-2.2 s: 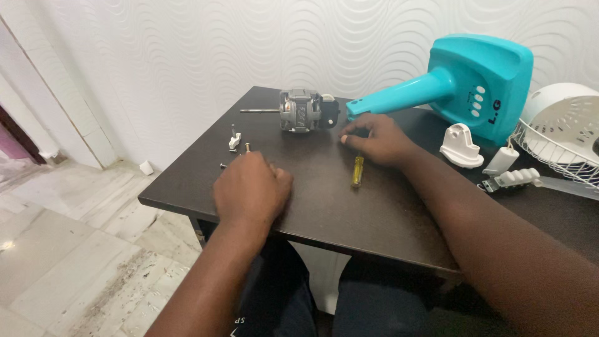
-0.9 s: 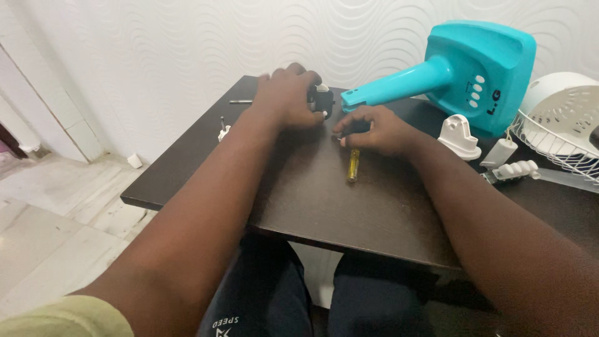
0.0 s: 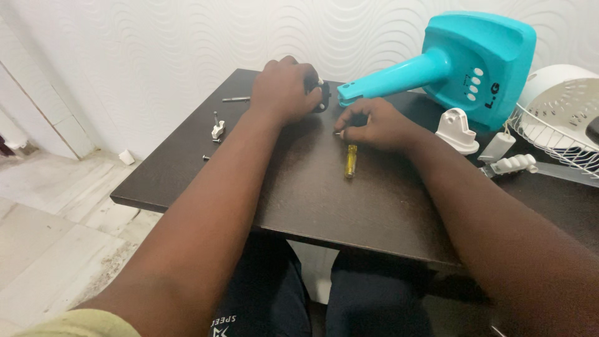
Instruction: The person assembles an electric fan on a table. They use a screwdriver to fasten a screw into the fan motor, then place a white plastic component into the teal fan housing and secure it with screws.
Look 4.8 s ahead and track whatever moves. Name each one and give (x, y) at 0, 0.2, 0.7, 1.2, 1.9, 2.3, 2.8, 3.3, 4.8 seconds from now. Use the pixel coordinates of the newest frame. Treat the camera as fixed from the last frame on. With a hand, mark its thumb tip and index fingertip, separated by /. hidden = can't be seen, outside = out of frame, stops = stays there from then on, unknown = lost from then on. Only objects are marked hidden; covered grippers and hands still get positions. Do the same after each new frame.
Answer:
metal fan motor: (310, 92) (310, 95) (309, 96) (308, 99) (317, 101) (319, 102) (314, 97) (308, 88) (300, 88)
yellow screwdriver: (351, 157) (351, 157) (351, 157) (351, 157) (351, 157) (351, 157) (351, 157) (351, 157) (354, 95)
small metal screw: (339, 133) (339, 133) (340, 132) (335, 131) (340, 93) (340, 92) hidden hidden hidden
left hand: (316, 92)/(311, 82) (317, 90)/(309, 84) (319, 92)/(309, 84) (315, 90)/(310, 86) (330, 96)/(323, 88) (332, 96)/(326, 89) (327, 89)/(321, 84) (313, 85)/(303, 75) (313, 91)/(295, 75)
right hand: (345, 138)/(338, 130) (346, 138)/(341, 131) (346, 137)/(342, 130) (339, 133)/(340, 129) (345, 97)/(349, 93) (345, 99)/(351, 91) (346, 98)/(351, 94) (336, 123)/(351, 124) (349, 101)/(354, 90)

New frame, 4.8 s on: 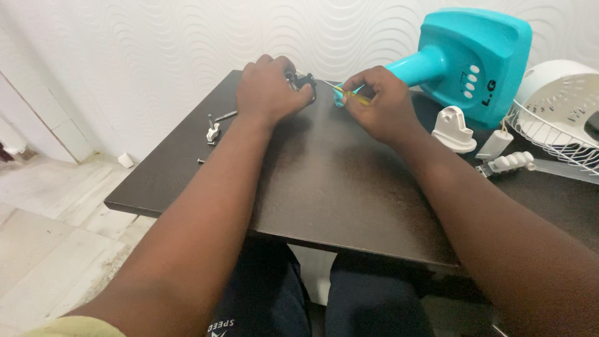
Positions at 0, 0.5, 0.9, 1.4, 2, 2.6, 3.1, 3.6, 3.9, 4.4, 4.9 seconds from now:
yellow screwdriver: (348, 94) (345, 101) (335, 108) (335, 109) (342, 102) (344, 100) (339, 103) (338, 102) (338, 102) (333, 109) (332, 109)
left hand: (308, 90)/(290, 75) (309, 87)/(297, 81) (305, 80)/(296, 77) (304, 81)/(296, 77) (303, 82)/(297, 76) (303, 84)/(297, 76) (297, 75)/(290, 68) (295, 76)/(289, 67) (299, 77)/(293, 68) (307, 82)/(297, 75) (311, 98)/(297, 77)
right hand: (344, 99)/(349, 88) (348, 105)/(348, 94) (337, 116)/(333, 106) (334, 114)/(329, 105) (340, 104)/(342, 96) (341, 102)/(343, 94) (337, 106)/(339, 98) (333, 105)/(334, 95) (331, 109)/(327, 101) (329, 113)/(330, 104) (326, 110)/(331, 107)

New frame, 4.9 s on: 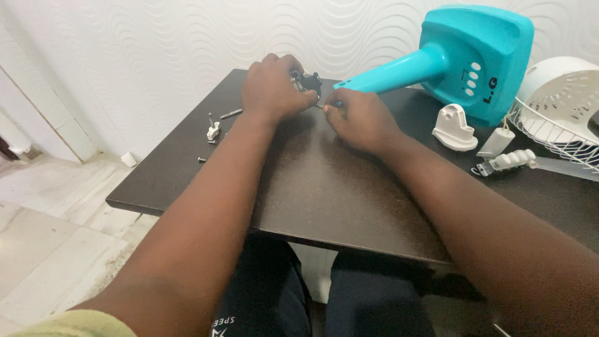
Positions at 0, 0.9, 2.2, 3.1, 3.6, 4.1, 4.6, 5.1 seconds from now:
yellow screwdriver: (330, 108) (344, 96) (346, 88) (336, 88) (335, 90) (343, 95) (344, 92) (335, 90)
left hand: (310, 97)/(296, 75) (311, 86)/(298, 80) (312, 86)/(298, 80) (316, 88)/(304, 80) (315, 87)/(303, 79) (316, 86)/(301, 81) (316, 84)/(304, 82) (320, 96)/(304, 82)
right hand: (325, 109)/(330, 105) (338, 96)/(345, 90) (342, 92)/(354, 85) (339, 86)/(351, 95) (337, 91)/(346, 96) (342, 101)/(350, 87) (340, 95)/(345, 87) (336, 91)/(352, 98)

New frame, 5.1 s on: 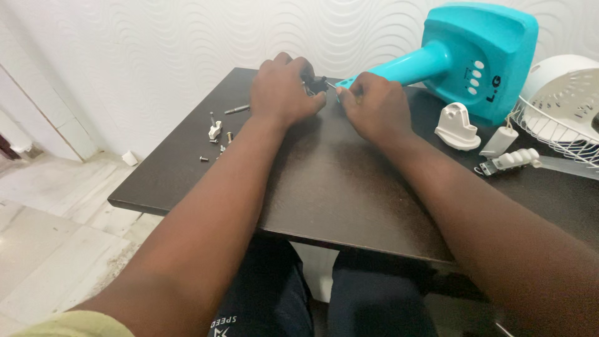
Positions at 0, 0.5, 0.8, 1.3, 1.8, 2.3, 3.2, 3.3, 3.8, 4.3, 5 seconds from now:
yellow screwdriver: (337, 88) (342, 91) (344, 91) (347, 90) (346, 88) (346, 86) (349, 87) (349, 86) (341, 85) (348, 88) (348, 88)
left hand: (323, 95)/(307, 80) (312, 103)/(309, 79) (317, 98)/(314, 74) (310, 96)/(308, 72) (312, 102)/(313, 78) stops
right hand: (338, 90)/(354, 96) (339, 92)/(353, 96) (339, 93)/(351, 93) (344, 95)/(352, 84) (344, 95)/(347, 84) (341, 88)/(341, 81) (346, 92)/(357, 84) (346, 91)/(355, 81) (344, 83)/(358, 100) (344, 91)/(353, 84) (349, 94)/(348, 84)

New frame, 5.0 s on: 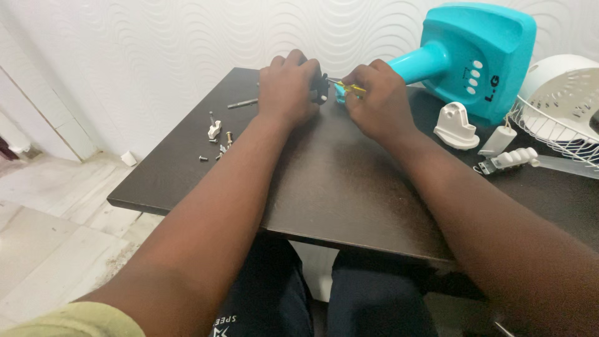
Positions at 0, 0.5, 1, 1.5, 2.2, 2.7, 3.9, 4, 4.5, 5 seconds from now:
right hand: (349, 93)/(348, 83) (343, 89)/(353, 81) (341, 84)/(356, 98) (342, 90)/(353, 84) (346, 91)/(353, 85) (344, 89)/(350, 86) (343, 81)/(352, 87) (344, 79)/(353, 86) (346, 81)/(353, 88) (343, 95)/(353, 86)

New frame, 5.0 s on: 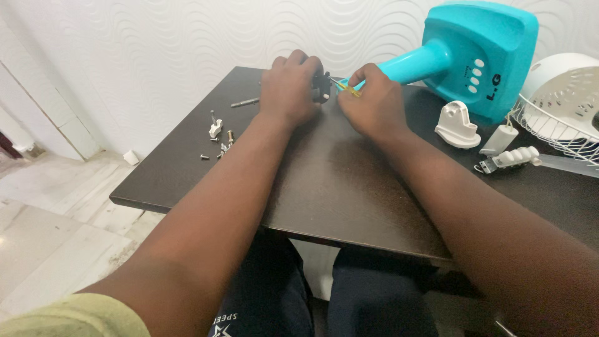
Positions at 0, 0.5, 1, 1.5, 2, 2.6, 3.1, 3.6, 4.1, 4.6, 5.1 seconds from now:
right hand: (345, 93)/(354, 84) (349, 91)/(355, 83) (343, 83)/(353, 87) (344, 95)/(362, 84) (346, 77)/(357, 90) (344, 86)/(352, 84) (342, 88)/(356, 90) (344, 85)/(354, 90) (342, 87)/(353, 86) (343, 81)/(353, 96) (347, 91)/(354, 85)

